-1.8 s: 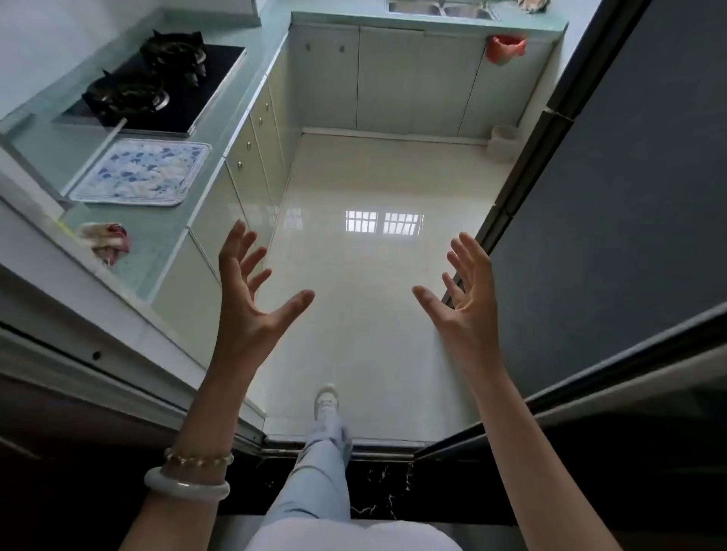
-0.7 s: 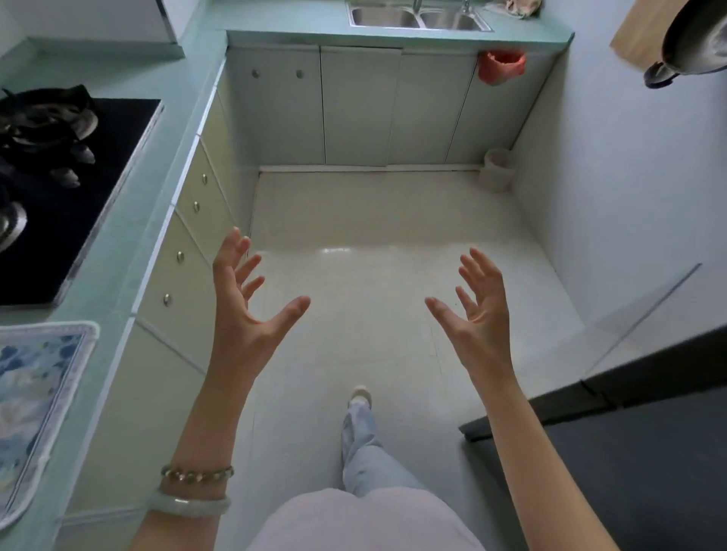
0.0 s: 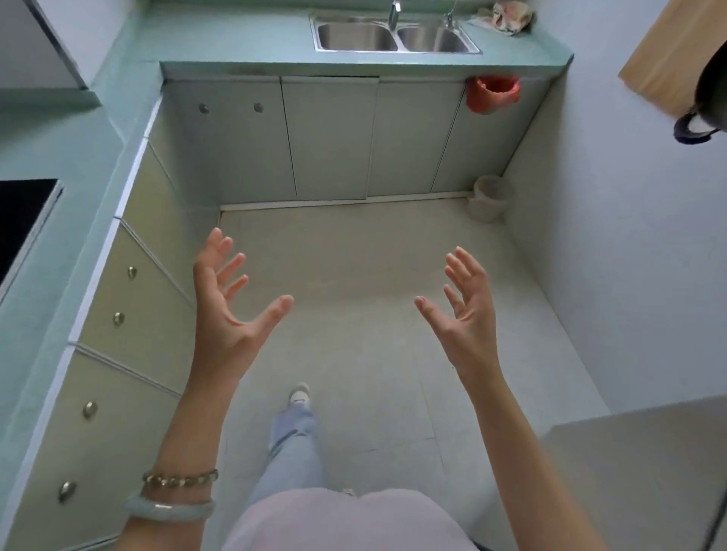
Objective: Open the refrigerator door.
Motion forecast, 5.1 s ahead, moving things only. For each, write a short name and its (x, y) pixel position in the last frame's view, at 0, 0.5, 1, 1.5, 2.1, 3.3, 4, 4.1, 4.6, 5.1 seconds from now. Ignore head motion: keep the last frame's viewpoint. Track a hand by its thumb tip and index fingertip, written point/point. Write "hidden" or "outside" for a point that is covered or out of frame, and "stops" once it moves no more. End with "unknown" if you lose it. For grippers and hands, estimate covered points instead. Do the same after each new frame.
left hand: (290, 298)/(227, 230) (344, 124)/(325, 69) (477, 106)/(484, 61) (631, 100)/(649, 63) outside outside outside outside outside outside
right hand: (415, 299)/(451, 250) (424, 163)/(463, 132) (539, 157)/(587, 139) (673, 152)/outside outside outside outside outside outside outside

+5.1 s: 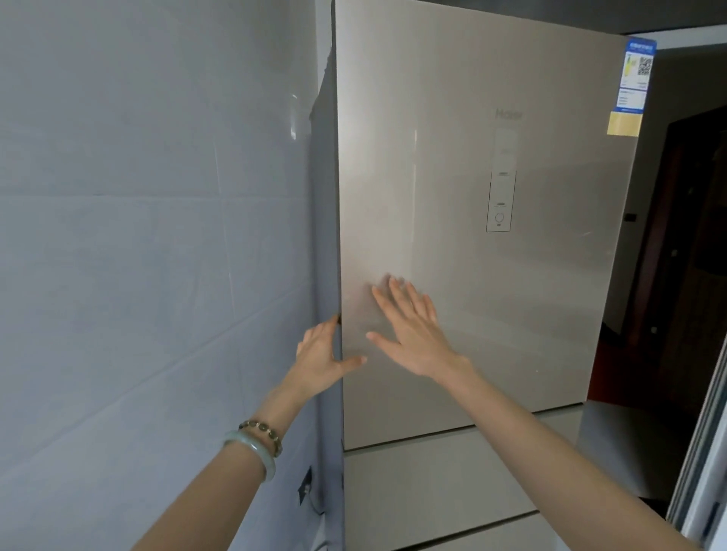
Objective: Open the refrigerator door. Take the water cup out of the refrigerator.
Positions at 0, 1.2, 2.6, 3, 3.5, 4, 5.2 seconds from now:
beige upper refrigerator door: (483, 222) (519, 248) outside outside (662, 243) stops
left hand: (369, 356)/(342, 311) (416, 464)/(391, 365) outside outside outside outside (499, 380)/(468, 336)
right hand: (370, 331)/(376, 284) (424, 389)/(444, 320) outside outside outside outside (519, 363)/(511, 325)

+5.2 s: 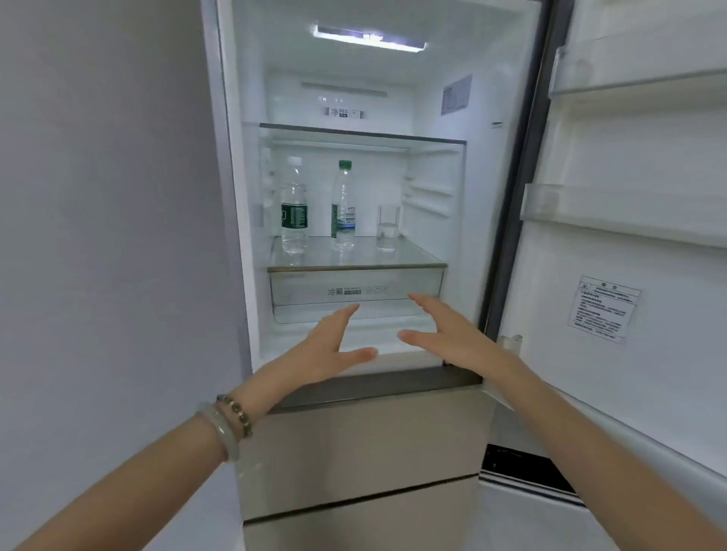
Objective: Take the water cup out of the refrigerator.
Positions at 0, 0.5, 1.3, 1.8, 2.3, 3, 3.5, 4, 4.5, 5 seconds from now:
clear glass cup: (387, 227) (387, 227) (387, 227) (388, 226) (384, 226) (376, 270) (415, 398) outside outside hidden
left hand: (376, 350)/(359, 302) (376, 276)/(355, 244) (396, 250)/(372, 222) (399, 249)/(379, 226) (362, 230)/(375, 253) (341, 276)/(366, 307) (344, 386)/(395, 429) outside outside outside
right hand: (398, 333)/(405, 292) (383, 261)/(403, 226) (385, 222)/(405, 210) (379, 226)/(389, 218) (373, 224)/(385, 215) (362, 272)/(378, 252) (389, 398)/(403, 347) outside/(434, 517) outside unknown

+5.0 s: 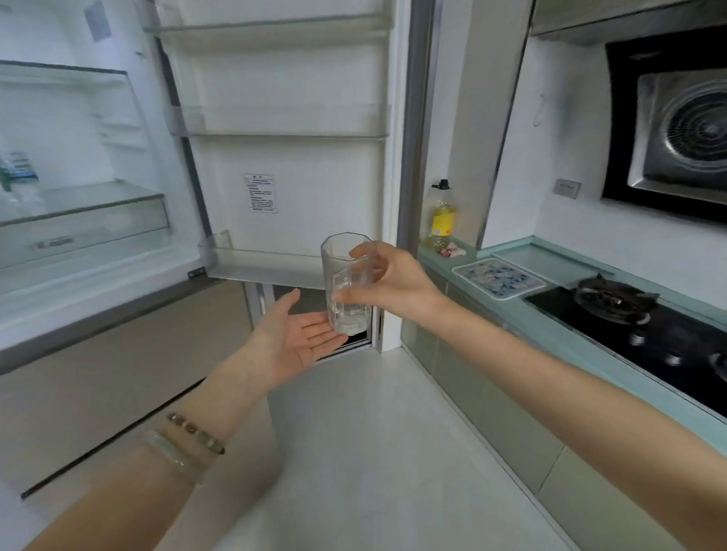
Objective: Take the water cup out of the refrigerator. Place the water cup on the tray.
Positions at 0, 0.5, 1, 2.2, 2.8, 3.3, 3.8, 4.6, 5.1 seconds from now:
clear glass cup: (349, 284) (522, 297) (613, 296) (548, 225) (527, 211) (508, 235) (503, 258) stops
left hand: (307, 292)/(337, 323) (466, 297)/(489, 334) (545, 297)/(569, 332) (520, 235)/(530, 253) (504, 221)/(513, 231) (489, 239)/(496, 253) (492, 249)/(493, 271) (488, 257)/(491, 274) (489, 226)/(493, 234)
right hand: (331, 297)/(348, 259) (502, 303)/(524, 273) (593, 299)/(611, 275) (539, 231)/(550, 219) (520, 218)/(526, 207) (503, 243)/(508, 233) (499, 265)/(502, 257) (497, 267)/(500, 260) (506, 230)/(512, 221)

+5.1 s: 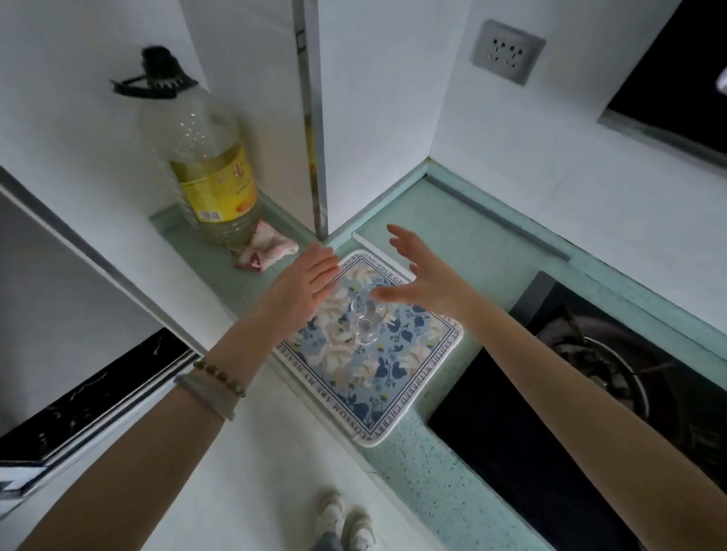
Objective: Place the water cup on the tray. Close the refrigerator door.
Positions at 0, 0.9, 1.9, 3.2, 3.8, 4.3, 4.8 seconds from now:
left hand: (320, 246)/(338, 256) (535, 351)/(493, 163) unknown
right hand: (367, 295)/(385, 226) (558, 332)/outside unknown

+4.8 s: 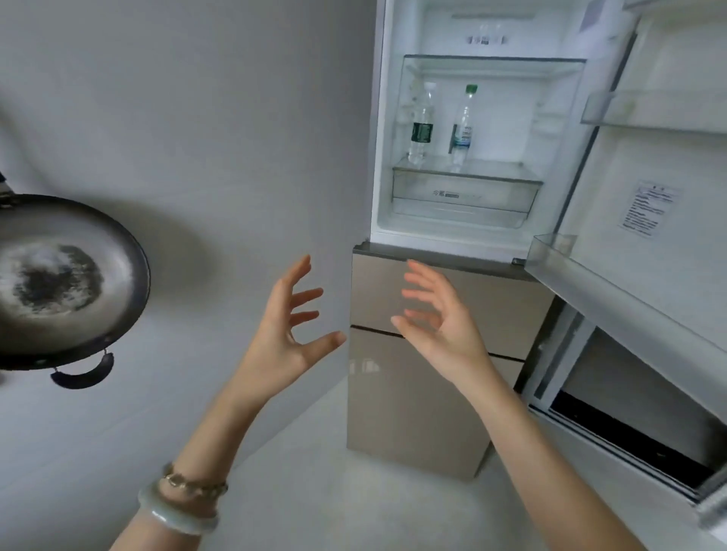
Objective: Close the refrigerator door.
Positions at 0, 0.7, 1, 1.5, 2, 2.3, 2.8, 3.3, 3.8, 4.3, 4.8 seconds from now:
beige upper refrigerator door: (659, 170) (659, 170) (659, 170) (659, 170) outside outside (665, 150) (523, 147) (460, 135) (473, 118) (477, 121)
left hand: (346, 334)/(311, 257) (442, 318)/(451, 243) (563, 357)/(583, 272) outside (721, 418)/outside (658, 399)/(695, 365) (533, 343)/(554, 323) (424, 292)/(435, 244) (377, 235)/(379, 199) (355, 190)/(358, 169) (362, 175)/(365, 162)
right hand: (393, 320)/(407, 265) (494, 325)/(535, 279) (636, 366)/(698, 321) outside outside outside (692, 344)/outside (477, 278)/(569, 236) (389, 223)/(418, 184) (385, 196)/(397, 161) (387, 189)/(394, 163)

